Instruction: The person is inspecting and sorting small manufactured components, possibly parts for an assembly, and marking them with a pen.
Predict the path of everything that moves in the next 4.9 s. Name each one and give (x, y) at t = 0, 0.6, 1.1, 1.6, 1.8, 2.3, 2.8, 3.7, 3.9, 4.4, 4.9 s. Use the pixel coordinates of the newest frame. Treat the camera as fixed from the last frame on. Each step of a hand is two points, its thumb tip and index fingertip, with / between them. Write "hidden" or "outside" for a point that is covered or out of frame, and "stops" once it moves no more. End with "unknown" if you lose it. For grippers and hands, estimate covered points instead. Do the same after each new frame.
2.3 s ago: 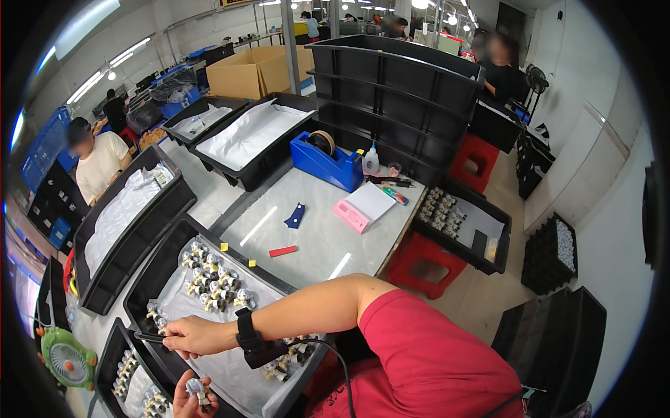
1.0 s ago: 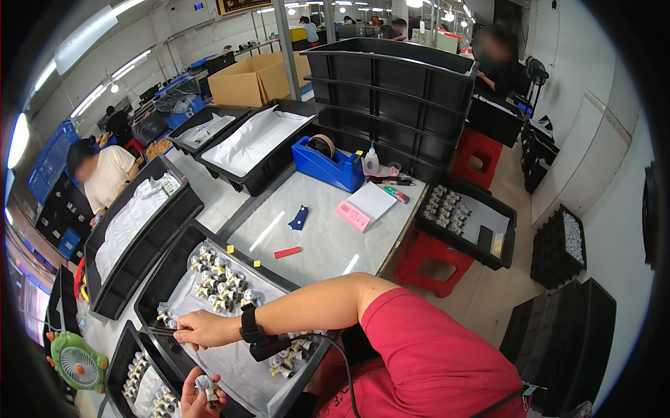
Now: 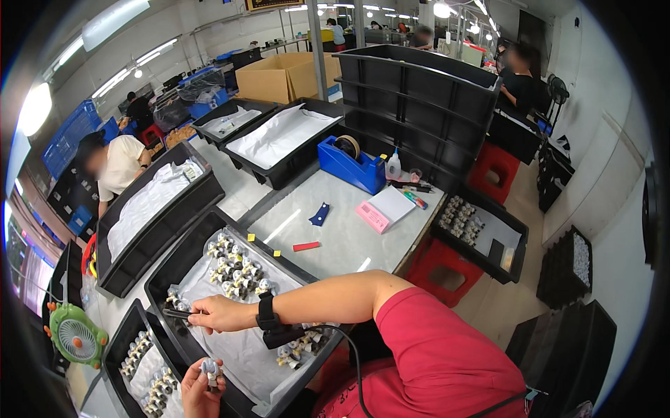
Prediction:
blue-haired figurine in white and gold: (211, 372) (208, 374) (204, 371) (199, 373) (199, 379) (199, 373) (202, 382) (197, 362) stops
black utility knife: (189, 316) (190, 320) (192, 321) (192, 321) (194, 319) (192, 318) (185, 329) (222, 337) (223, 338) (218, 336) (217, 351)
left hand: (203, 377)/(209, 362) (199, 373)/(201, 359) (203, 376)/(200, 360) (196, 375)/(191, 357) (190, 378)/(188, 352) (194, 375)/(193, 357) (192, 380)/(188, 360) (189, 360)/(192, 345) (188, 360)/(190, 348) (189, 359)/(191, 347) (196, 360)/(193, 346)
right hand: (190, 320)/(199, 324) (191, 323)/(200, 327) (192, 325)/(201, 327) (192, 326)/(202, 329) (194, 323)/(202, 326) (192, 323)/(200, 327) (185, 332)/(192, 335) (213, 341)/(201, 336) (212, 340)/(204, 339) (220, 347)/(212, 345) (225, 353)/(194, 350)

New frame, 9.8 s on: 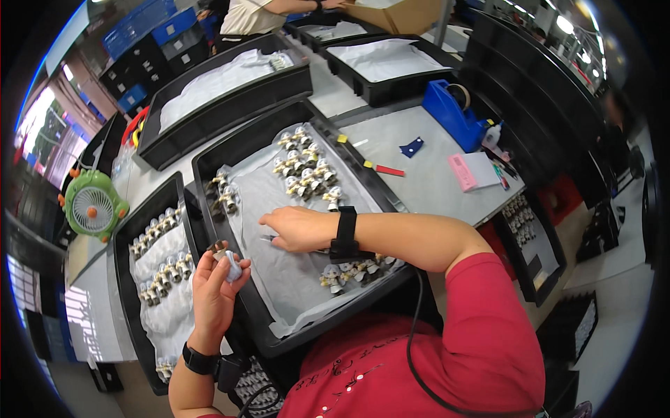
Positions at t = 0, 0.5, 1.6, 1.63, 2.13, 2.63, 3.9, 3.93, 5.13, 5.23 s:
blue-haired figurine in white and gold: (227, 261) (231, 259) (247, 251) (247, 251) (250, 252) (251, 252) (252, 254) (252, 253) (195, 253) (161, 266)
black utility knife: (274, 239) (295, 252) stops
small red sanding strip: (389, 170) (389, 170) (240, 251) (239, 252) (238, 257) (240, 255) (239, 265) (239, 265) (250, 193) (252, 192)
left hand: (223, 258)/(226, 244) (228, 255)/(230, 241) (241, 251)/(248, 239) (241, 251)/(248, 239) (246, 254)/(254, 239) (247, 254)/(254, 241) (249, 256)/(256, 242) (249, 255)/(256, 242) (211, 272)/(193, 252) (171, 281)/(162, 265)
right hand: (275, 236)/(266, 220) (378, 163)/(383, 154) (262, 243)/(253, 235) (262, 245)/(253, 237) (263, 249)/(253, 240) (266, 241)/(259, 239) (265, 249)/(257, 250) (265, 250)/(256, 250) (273, 180)/(266, 176) (274, 180)/(267, 176)

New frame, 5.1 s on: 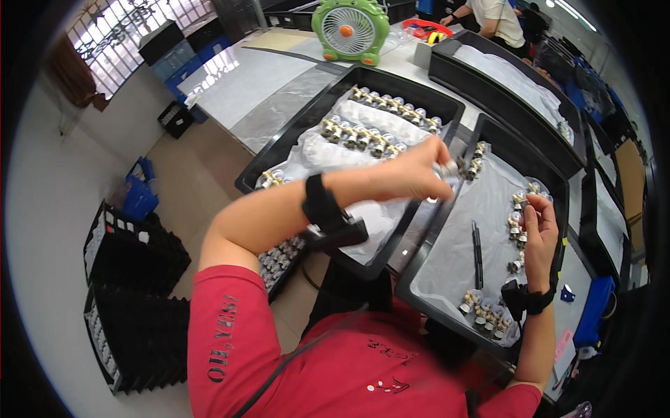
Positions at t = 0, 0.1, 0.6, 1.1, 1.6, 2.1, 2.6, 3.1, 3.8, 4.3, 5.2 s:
blue-haired figurine in white and gold: (450, 170) (413, 139) (346, 149) (303, 158) stops
small red sanding strip: (527, 201) (527, 201) (513, 203) (510, 204) (510, 204) (507, 205) (506, 206) (507, 206) (500, 209) hidden hidden
left hand: (450, 197)/(446, 166) (412, 157)/(408, 137) (293, 165)/(298, 155) (295, 172)/(299, 154) (297, 168)/(297, 155) (300, 167)/(298, 150) (288, 168)/(288, 158) (288, 172)/(285, 161) (279, 192)/(290, 177) (279, 193)/(291, 175) (333, 217)/(354, 197)
right hand: (528, 208)/(526, 198) (529, 208)/(525, 199) (517, 206)/(514, 199) (515, 206)/(512, 201) (514, 209)/(511, 203) (512, 211)/(509, 205) (511, 212)/(508, 206) (512, 211)/(509, 206) (508, 214)/(505, 209) (536, 202)/(531, 195) (571, 270)/(575, 264)

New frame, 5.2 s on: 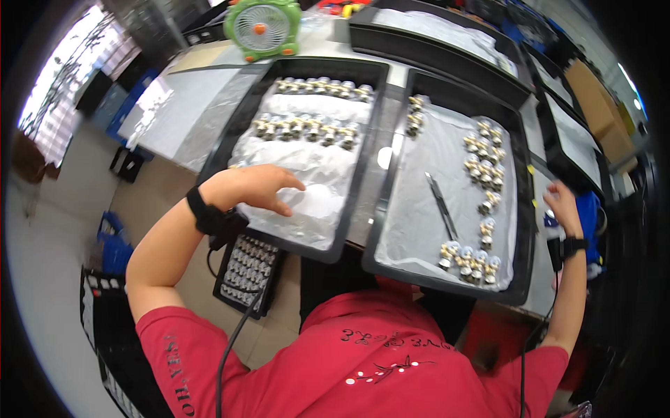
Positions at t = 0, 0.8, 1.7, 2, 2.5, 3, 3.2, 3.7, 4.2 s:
blue-haired figurine in white and gold: (489, 203) hidden (444, 156) (442, 156) (434, 157) (436, 169) (438, 164) (440, 163) (413, 141)
left hand: (286, 215)/(301, 188) (357, 230)/(385, 202) (435, 169)/(435, 135) (433, 167)/(432, 136) (436, 176)/(429, 138) (421, 157)/(428, 146) (427, 154)/(441, 151) (425, 151)/(446, 146) (413, 137)/(422, 131)
right hand: (546, 196)/(550, 189) (464, 208)/(465, 195) (424, 187)/(461, 121) (422, 187)/(457, 118) (419, 190)/(446, 124) (420, 196)/(449, 127) (420, 197)/(457, 121) (420, 199)/(461, 118) (433, 191)/(465, 116)

